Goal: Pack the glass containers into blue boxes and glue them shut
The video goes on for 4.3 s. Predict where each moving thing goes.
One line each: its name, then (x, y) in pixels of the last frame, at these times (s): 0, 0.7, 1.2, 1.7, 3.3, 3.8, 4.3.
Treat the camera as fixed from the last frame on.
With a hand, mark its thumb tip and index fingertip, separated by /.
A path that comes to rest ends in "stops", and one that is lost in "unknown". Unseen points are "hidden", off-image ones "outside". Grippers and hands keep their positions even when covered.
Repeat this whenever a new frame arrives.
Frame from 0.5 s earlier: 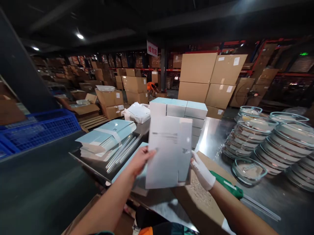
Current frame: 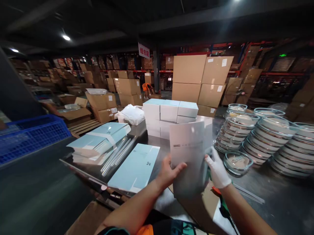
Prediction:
light blue cardboard box: (189, 159) (187, 178) (183, 188) (189, 163) (186, 172) (187, 173) (192, 173)
green hot glue gun: (222, 200) (222, 200) (222, 200) (222, 200) (224, 174) (220, 180) (234, 164)
left hand: (186, 164)/(181, 152) (165, 183)/(176, 183) (167, 187)/(181, 185) (179, 176)/(172, 154) (179, 156)/(175, 148) (195, 168)/(187, 154) (191, 164)/(184, 153)
right hand: (206, 154)/(200, 148) (224, 165)/(211, 169) unknown

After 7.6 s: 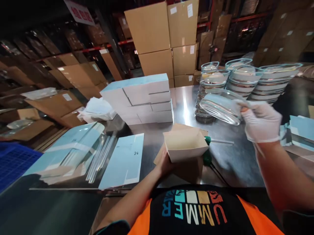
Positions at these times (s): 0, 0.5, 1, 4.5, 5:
light blue cardboard box: (185, 149) (186, 148) (186, 147) (177, 150) (173, 151)
oval glass container: (222, 107) (212, 128) (189, 140) hidden hidden
right hand: (237, 107)/(237, 105) (217, 104)/(217, 108) (194, 135)/(187, 120) (183, 134)/(182, 128) (185, 149)/(179, 143)

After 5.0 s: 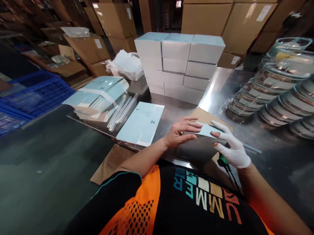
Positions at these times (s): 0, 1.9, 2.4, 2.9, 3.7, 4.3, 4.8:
light blue cardboard box: (202, 139) (156, 25) stops
light blue cardboard box: (141, 123) (141, 123) (141, 123) (153, 112) (216, 141) (231, 171) (198, 163)
oval glass container: (289, 67) outside outside stops
stack of glass containers: (260, 95) (275, 114) (283, 124) stops
right hand: (214, 143)/(211, 134) (296, 78)/(307, 81) (222, 153)/(219, 144) (210, 153)/(208, 140) (247, 138)/(263, 122) (276, 201)/(267, 178) unknown

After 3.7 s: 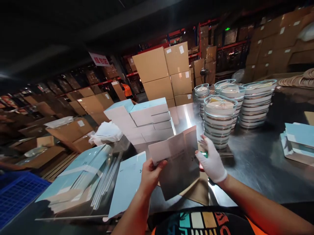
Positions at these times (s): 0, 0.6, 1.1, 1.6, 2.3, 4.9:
light blue cardboard box: (177, 162) (173, 177) (169, 186) (174, 160) (177, 158) (176, 169)
left hand: (167, 159)/(164, 162) (152, 198)/(166, 189) (175, 194)/(176, 194) (169, 166)/(149, 147) (176, 173)/(168, 172) (157, 155)/(154, 149)
right hand: (195, 149)/(199, 135) (205, 182)/(192, 171) unknown

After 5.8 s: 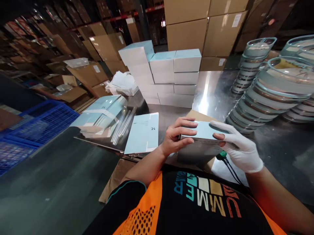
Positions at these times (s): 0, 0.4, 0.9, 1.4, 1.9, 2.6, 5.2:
light blue cardboard box: (200, 139) (207, 136) (191, 107) (193, 116) (199, 142) (197, 139) (196, 137)
oval glass container: (292, 75) (292, 75) (291, 73) outside (225, 138) hidden hidden
left hand: (193, 142)/(195, 136) (201, 152)/(212, 128) (180, 128)/(169, 113) (180, 133)/(170, 117) (191, 152)/(185, 134) (187, 143)/(184, 130) (188, 135)/(186, 129)
right hand: (218, 142)/(213, 136) (211, 147)/(220, 117) (304, 70)/(301, 74) outside (234, 124)/(231, 122) (211, 134)/(211, 127) (207, 127)/(204, 121)

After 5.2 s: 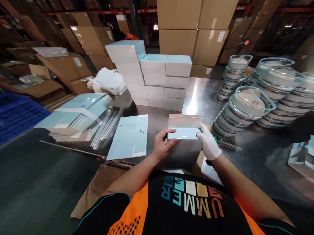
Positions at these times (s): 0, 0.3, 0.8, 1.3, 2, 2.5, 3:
light blue cardboard box: (184, 139) (183, 141) (184, 143) (196, 124) (158, 47) stops
left hand: (177, 138)/(175, 131) (174, 140)/(169, 129) (176, 149)/(178, 136) (182, 136)/(181, 129) (147, 45)/(149, 55) (132, 52)/(118, 51) (130, 133)/(119, 127)
right hand: (195, 130)/(192, 124) (191, 144)/(195, 133) (190, 145)/(191, 130) (208, 123)/(214, 114) (191, 157)/(186, 152) (191, 155)/(186, 152) (189, 154)/(187, 151)

